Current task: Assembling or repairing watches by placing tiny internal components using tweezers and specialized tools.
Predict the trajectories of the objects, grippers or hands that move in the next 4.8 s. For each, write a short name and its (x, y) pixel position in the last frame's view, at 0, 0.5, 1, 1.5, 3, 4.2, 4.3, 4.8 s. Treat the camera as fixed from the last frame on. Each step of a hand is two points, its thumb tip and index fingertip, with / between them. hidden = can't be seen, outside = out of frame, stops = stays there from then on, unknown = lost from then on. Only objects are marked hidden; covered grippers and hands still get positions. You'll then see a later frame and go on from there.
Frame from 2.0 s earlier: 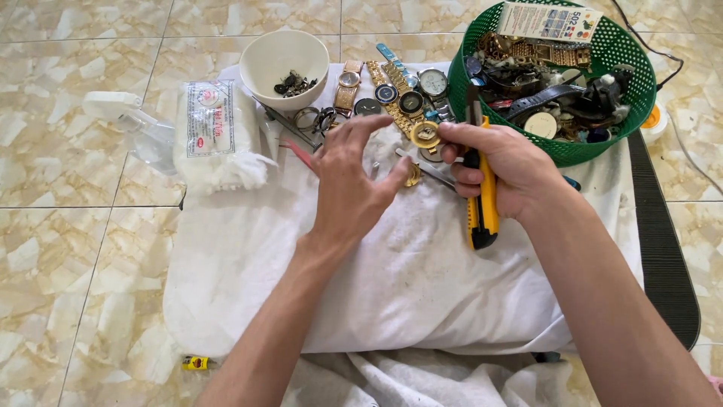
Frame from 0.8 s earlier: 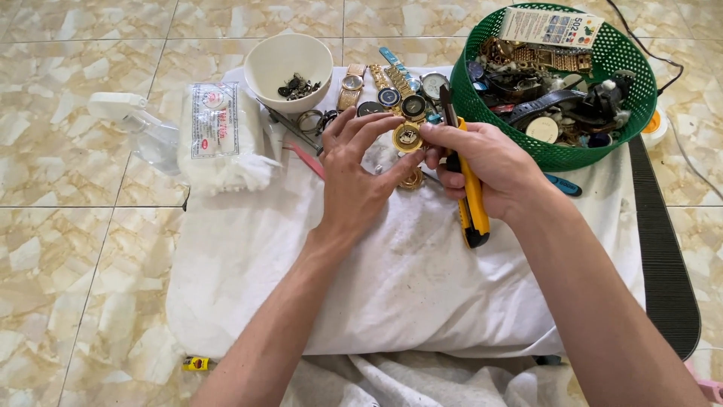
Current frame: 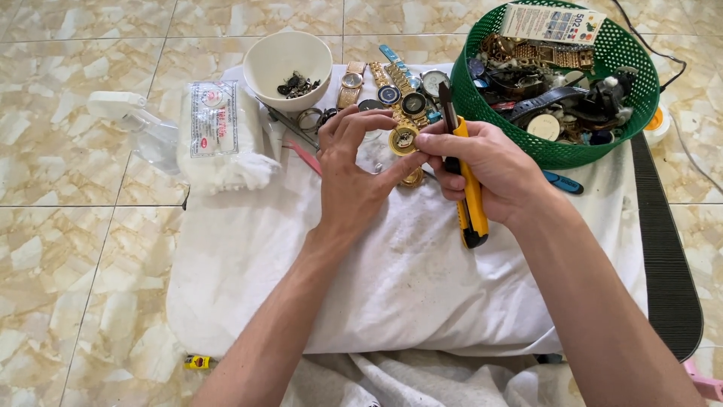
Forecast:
left hand: (429, 159)/(395, 125) (429, 157)/(397, 128) (427, 155)/(395, 127) (396, 138)/(402, 129) (398, 134)/(401, 141) (394, 128)/(396, 141) stops
right hand: (425, 140)/(424, 140) (421, 142)/(424, 143) (422, 138)/(422, 149) (433, 126)/(434, 135) (436, 125)/(438, 126) (422, 143)/(421, 140) stops

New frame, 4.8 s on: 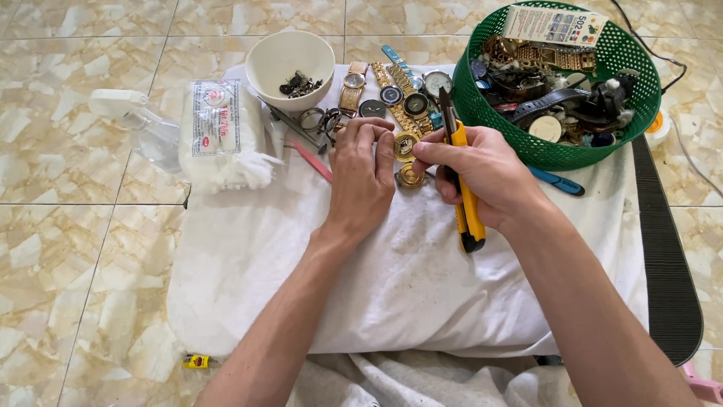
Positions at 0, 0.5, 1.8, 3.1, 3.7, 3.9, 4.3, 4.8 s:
round watch movement with black dial and gold back: (406, 146) (404, 145) (414, 142) (420, 133) (427, 133) (427, 133) (423, 144) (420, 143)
yellow utility knife: (463, 182) (464, 182) (468, 189) (542, 197) stops
left hand: (391, 132)/(393, 146) (388, 129)/(393, 143) (433, 161)/(404, 103) (418, 147)/(416, 106) (426, 150)/(421, 109) (427, 148)/(422, 108) (445, 178)/(428, 116) (439, 167)/(422, 125)
right hand: (420, 148)/(421, 143) (419, 147)/(419, 147) (432, 137)/(432, 147) (443, 127)/(450, 115) (449, 125)/(457, 119) (449, 128)/(457, 120) (441, 132)/(453, 125) (437, 133)/(452, 128)

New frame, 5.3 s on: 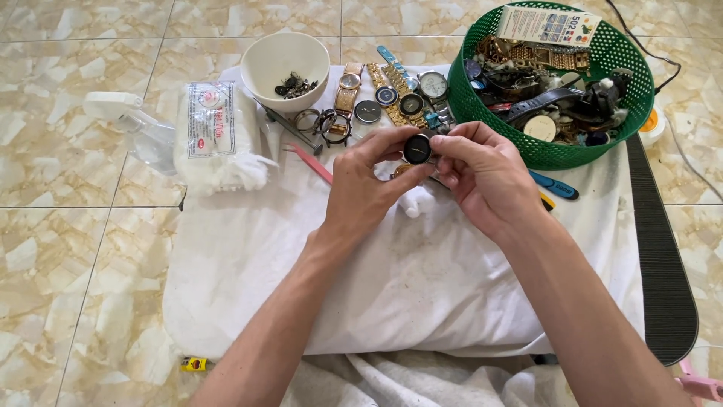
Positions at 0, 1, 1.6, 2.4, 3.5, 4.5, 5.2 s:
round watch movement with black dial and gold back: (416, 148) (409, 155) (411, 154) (411, 154) (397, 140) (388, 133) (360, 126)
pink tweezers: (313, 163) (313, 163) (313, 163) (313, 163) (313, 163) (313, 163) (355, 156)
left hand: (435, 172)/(419, 129) (426, 170)/(415, 136) (427, 170)/(414, 138) (429, 171)/(413, 136) (414, 158)/(398, 122) (408, 149)/(383, 113) (383, 141)/(357, 110)
right hand: (433, 139)/(449, 135) (433, 146)/(443, 137) (437, 144)/(442, 143) (435, 144)/(441, 144) (440, 159)/(443, 152) (432, 177)/(431, 157) (352, 200)/(360, 191)

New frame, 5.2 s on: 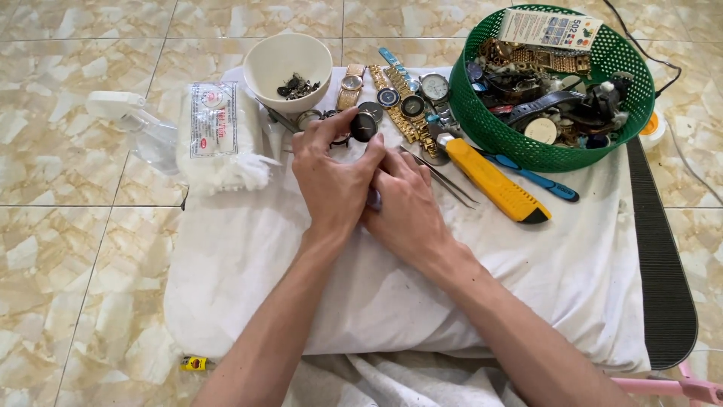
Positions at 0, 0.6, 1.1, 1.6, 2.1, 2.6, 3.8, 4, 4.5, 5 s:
round watch movement with black dial and gold back: (363, 127) (353, 117) (389, 121) (389, 119) (392, 118) (404, 126) (412, 133) stops
pink tweezers: (355, 154) (395, 149) (448, 150) (460, 158) (488, 111) (488, 123) (488, 105) stops
left hand: (385, 141)/(360, 111) (376, 127)/(343, 97) (407, 136)/(385, 111) (398, 129)/(388, 109) (392, 128)/(393, 113) (406, 137)/(402, 121) (413, 144)/(412, 125) (411, 144)/(412, 126) (407, 139)/(414, 127) (403, 140)/(414, 128)
right hand: (354, 200)/(362, 191) (410, 144)/(418, 142) (420, 157)/(423, 150) (420, 171)/(424, 152) (473, 105)/(466, 95) (460, 116)/(465, 108) (453, 112)/(456, 107) stops

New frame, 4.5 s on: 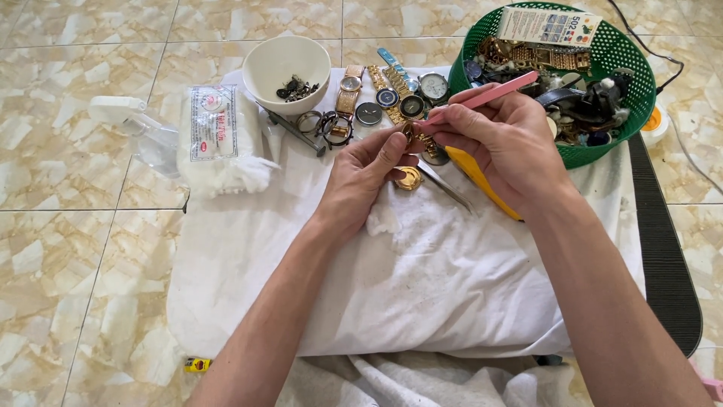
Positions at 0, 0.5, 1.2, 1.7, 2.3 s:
pink tweezers: (480, 99) (478, 103) (471, 111) stops
left hand: (404, 137)/(411, 124) (400, 138)/(411, 126) (413, 150)/(418, 134) stops

